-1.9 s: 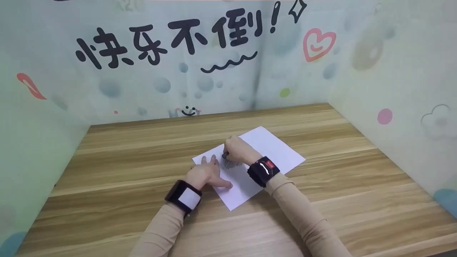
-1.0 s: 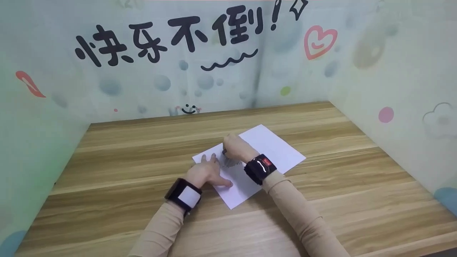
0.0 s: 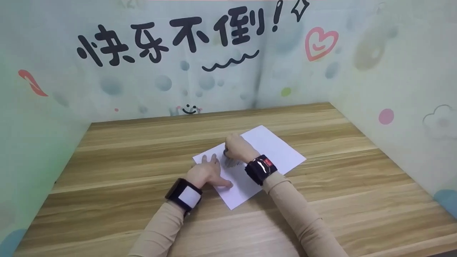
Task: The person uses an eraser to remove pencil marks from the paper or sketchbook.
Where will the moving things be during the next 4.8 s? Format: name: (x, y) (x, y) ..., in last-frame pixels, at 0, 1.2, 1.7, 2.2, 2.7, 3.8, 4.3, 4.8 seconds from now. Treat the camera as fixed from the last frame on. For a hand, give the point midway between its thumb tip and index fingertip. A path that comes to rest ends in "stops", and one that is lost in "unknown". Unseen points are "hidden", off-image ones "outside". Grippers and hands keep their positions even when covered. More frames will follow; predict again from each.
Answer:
small dark eraser: (226, 153) (224, 154) (224, 159) (228, 164) (221, 159) (223, 156) (224, 163) (221, 160)

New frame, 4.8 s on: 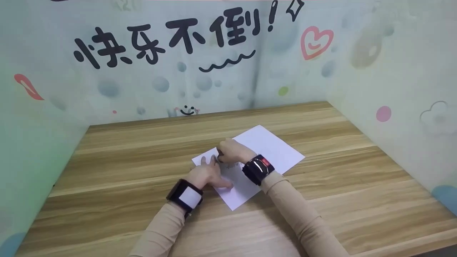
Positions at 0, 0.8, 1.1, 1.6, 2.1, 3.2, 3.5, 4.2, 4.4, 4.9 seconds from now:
small dark eraser: (219, 158) (227, 165) (225, 164) (222, 163) (228, 166) (231, 166) (234, 165) (235, 164) (232, 146) (226, 155)
right hand: (223, 155) (227, 160) (227, 159) (223, 158) (228, 160) (230, 158) (234, 159) (235, 157) (232, 144) (227, 149)

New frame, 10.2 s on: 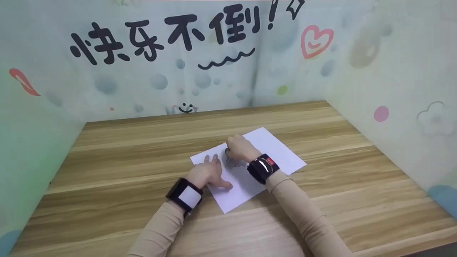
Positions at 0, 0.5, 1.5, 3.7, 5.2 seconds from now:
small dark eraser: (228, 151) (226, 154) (226, 154) (225, 161) hidden

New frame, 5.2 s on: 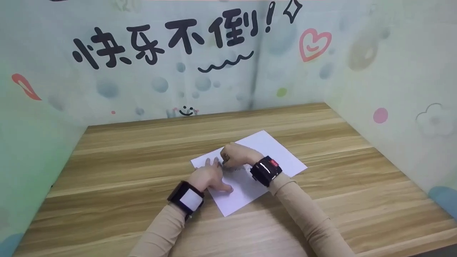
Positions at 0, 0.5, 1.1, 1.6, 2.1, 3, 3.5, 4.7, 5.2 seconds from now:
small dark eraser: hidden (230, 157) (228, 160) (224, 165) (223, 160) (227, 166) (224, 162) (228, 165) (225, 159)

